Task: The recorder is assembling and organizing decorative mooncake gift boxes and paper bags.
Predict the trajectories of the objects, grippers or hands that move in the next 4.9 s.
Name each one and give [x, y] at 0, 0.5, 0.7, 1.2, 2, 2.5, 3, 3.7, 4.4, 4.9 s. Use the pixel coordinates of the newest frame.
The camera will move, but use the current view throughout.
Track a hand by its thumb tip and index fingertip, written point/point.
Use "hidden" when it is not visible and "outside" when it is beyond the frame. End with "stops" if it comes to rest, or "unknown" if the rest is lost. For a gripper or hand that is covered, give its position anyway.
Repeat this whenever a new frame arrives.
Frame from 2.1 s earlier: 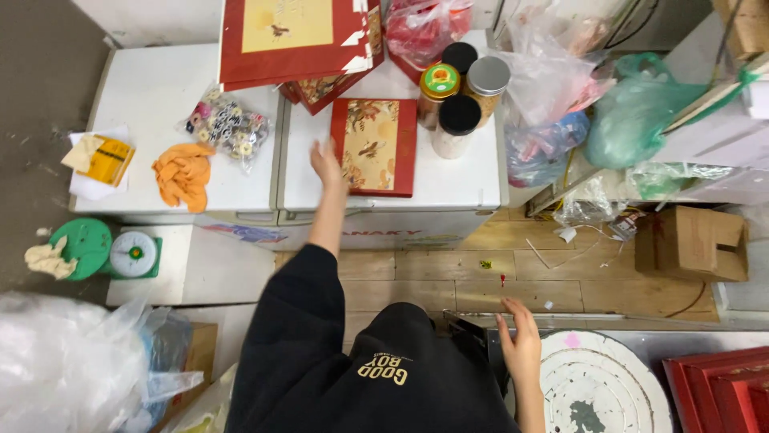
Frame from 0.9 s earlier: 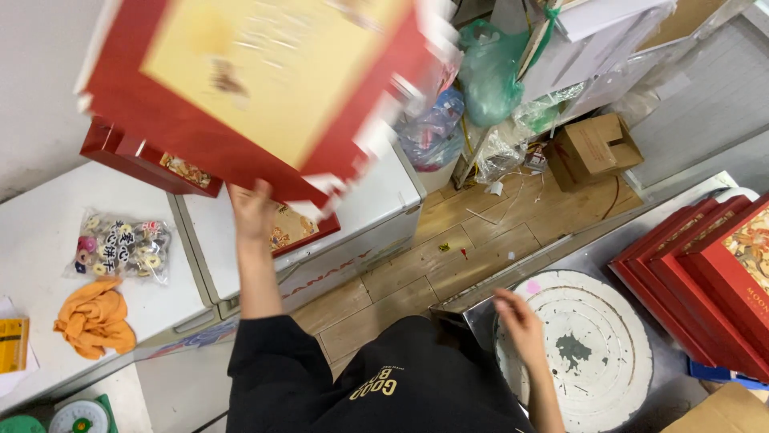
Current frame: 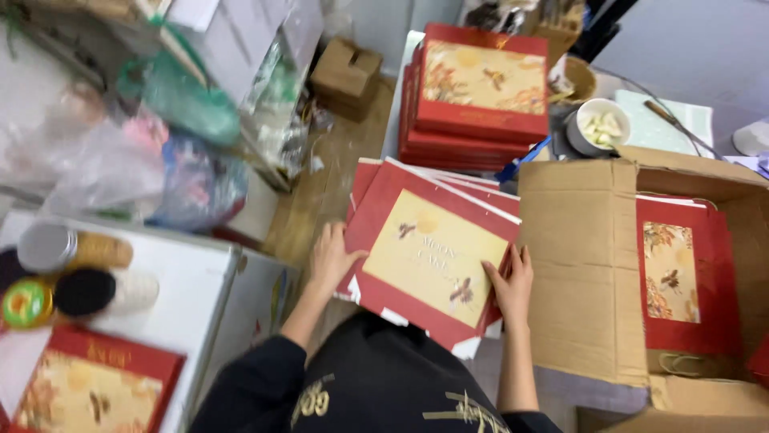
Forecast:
stack of flat red mooncake paper bags: [430, 253] [438, 312] stops
red mooncake paper bag: [430, 255] [434, 237] [439, 253] [448, 253] [404, 284] [395, 281] [402, 293] [473, 222] [466, 255] [479, 249]
left hand: [367, 254]/[344, 226] [344, 237]/[337, 210] [327, 238]/[325, 207] [345, 247]/[344, 219] [343, 236]/[350, 211] [427, 287]/[437, 209] [444, 277]/[430, 256] [382, 240]/[329, 183] [386, 232]/[380, 216] [392, 256]/[367, 199]
right hand: [485, 264]/[513, 246] [503, 268]/[559, 243] [523, 263]/[601, 227] [505, 244]/[554, 207] [477, 311]/[474, 282] [456, 272]/[449, 248] [470, 264]/[479, 261] [525, 232]/[516, 228] [569, 276]/[520, 253] [562, 295]/[596, 251]

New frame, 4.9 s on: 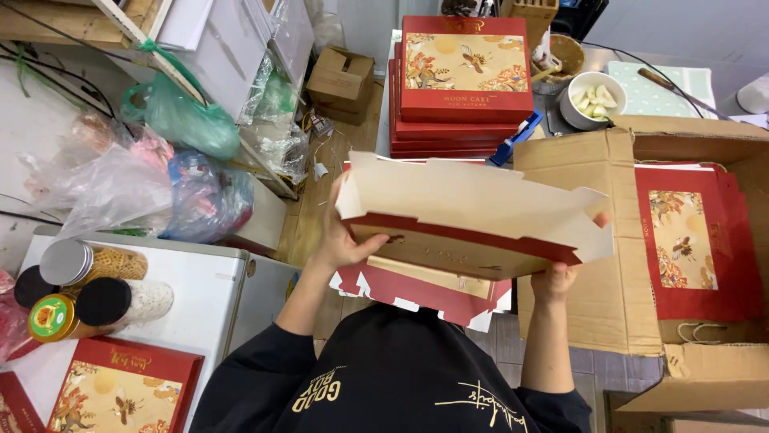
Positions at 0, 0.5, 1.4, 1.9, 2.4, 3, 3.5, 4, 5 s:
red mooncake paper bag: [469, 223] [462, 225] [449, 236] [448, 237] [443, 235] [446, 241] [447, 243] [440, 243] [439, 251]
left hand: [386, 238]/[354, 182] [365, 231]/[367, 208] [377, 241]/[332, 202] [393, 254]/[377, 196] [372, 205]/[383, 202] [396, 212]/[399, 198] [413, 220]/[409, 199] [367, 258]/[355, 224] [374, 251]/[359, 230]
right hand: [561, 265]/[595, 218] [561, 253]/[548, 218] [529, 258]/[570, 234] [528, 258]/[521, 212] [530, 245]/[515, 222] [508, 243]/[509, 225] [503, 239]/[506, 215] [507, 243]/[512, 214] [495, 302]/[514, 271]

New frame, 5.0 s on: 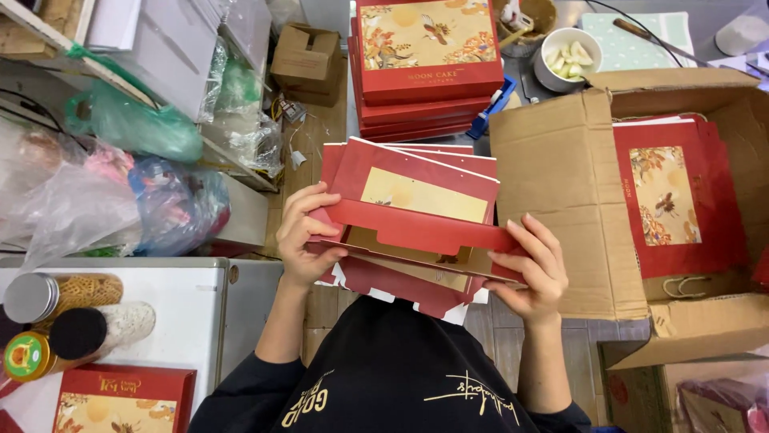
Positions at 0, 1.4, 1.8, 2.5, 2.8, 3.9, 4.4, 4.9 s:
red mooncake paper bag: [418, 241] [427, 233] [430, 230] [440, 233] [428, 247] [455, 207] [470, 226] [370, 155]
left hand: [350, 251]/[333, 229] [391, 252]/[379, 220] [390, 259]/[379, 231] [363, 242]/[363, 224] [440, 280]/[465, 235] [340, 219]/[348, 173] [373, 219]/[379, 189] [292, 198]/[311, 174]
right hand: [480, 286]/[497, 251] [471, 258]/[480, 236] [472, 266]/[484, 246] [489, 267]/[511, 225] [480, 287]/[505, 232] [547, 229]/[518, 198] [502, 200]/[455, 183] [582, 240]/[525, 208]

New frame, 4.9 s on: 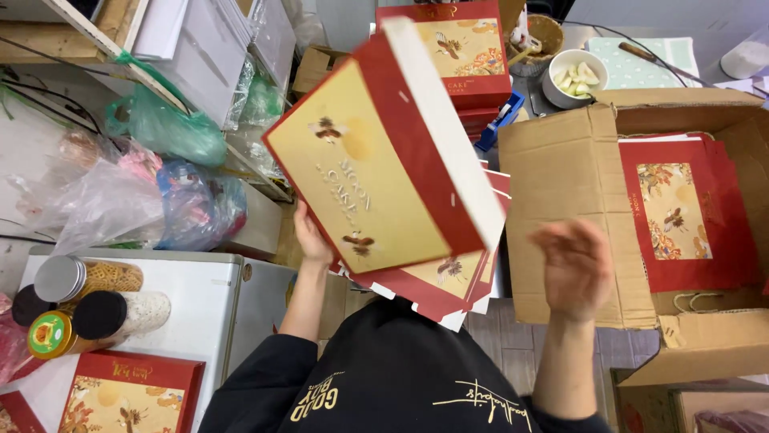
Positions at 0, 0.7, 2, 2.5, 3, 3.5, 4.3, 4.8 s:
red mooncake paper bag: [379, 162] [458, 200] [455, 195] [451, 189] [445, 193] [449, 195] [453, 195] [459, 185]
left hand: [302, 201]/[321, 179] [367, 209]/[356, 173] [435, 228]/[428, 195] [426, 228]/[414, 209] [398, 236]/[396, 189] [393, 237]/[410, 193] [400, 233]/[416, 207] [396, 223]/[400, 221]
right hand: [586, 248]/[530, 216] [515, 237]/[571, 219] [449, 230]/[454, 199] [457, 217]/[455, 217] [443, 230]/[457, 199] [441, 227]/[451, 195] [446, 228]/[456, 201] [420, 232]/[415, 212]

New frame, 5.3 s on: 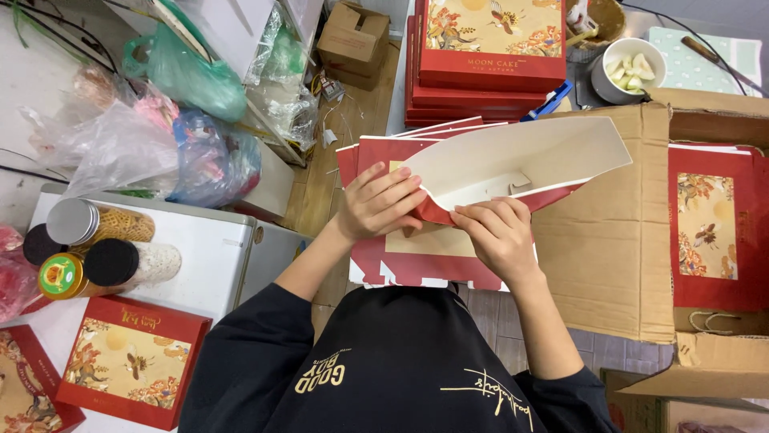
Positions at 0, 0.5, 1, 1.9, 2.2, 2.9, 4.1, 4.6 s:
red mooncake paper bag: [505, 171] [522, 171] [527, 180] [543, 190] [544, 190] [539, 182] [437, 190] [466, 173]
left hand: [425, 223]/[422, 193] [427, 221]/[433, 185] [449, 254]/[441, 224] [448, 269]/[467, 228] [454, 250]/[464, 233] [452, 257]/[467, 245] [482, 266]/[491, 239] [464, 218]/[471, 187]
right hand: [463, 218]/[455, 213] [482, 222]/[473, 217] [474, 257]/[488, 227] [473, 273]/[488, 241] [474, 274]/[490, 244] [485, 276]/[489, 269] [495, 285]/[522, 264] [527, 240]/[524, 230]

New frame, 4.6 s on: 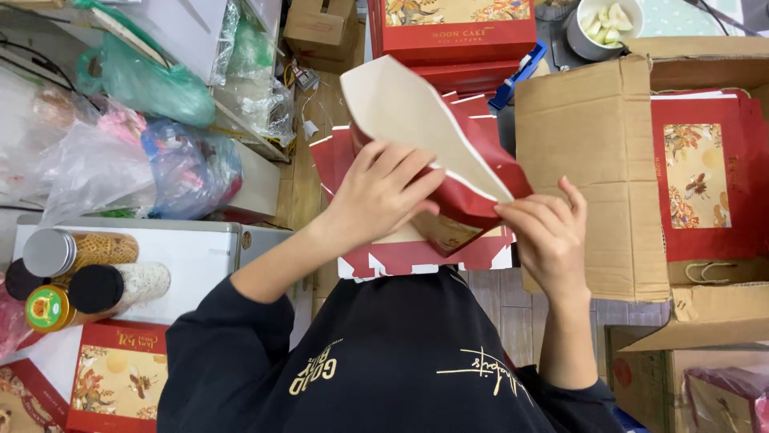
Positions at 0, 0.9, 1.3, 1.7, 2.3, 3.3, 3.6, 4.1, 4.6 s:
red mooncake paper bag: [433, 156] [438, 160] [430, 160] [453, 182] [467, 170] [471, 161] [487, 147] [451, 162] [444, 163]
left hand: [434, 204]/[435, 171] [430, 222]/[421, 206] [417, 204]/[423, 188] [418, 234]/[415, 205] [395, 180]/[375, 172] [419, 235]/[407, 224] [417, 231]/[424, 204] [433, 235]/[443, 196] [427, 186]/[429, 170]
right hand: [505, 218]/[500, 208] [459, 227]/[467, 223] [459, 229]/[469, 225] [456, 231]/[454, 223] [497, 216]/[498, 219] [441, 213]/[440, 211] [481, 220]/[469, 208] [480, 259]/[479, 242] [486, 242]/[495, 220]

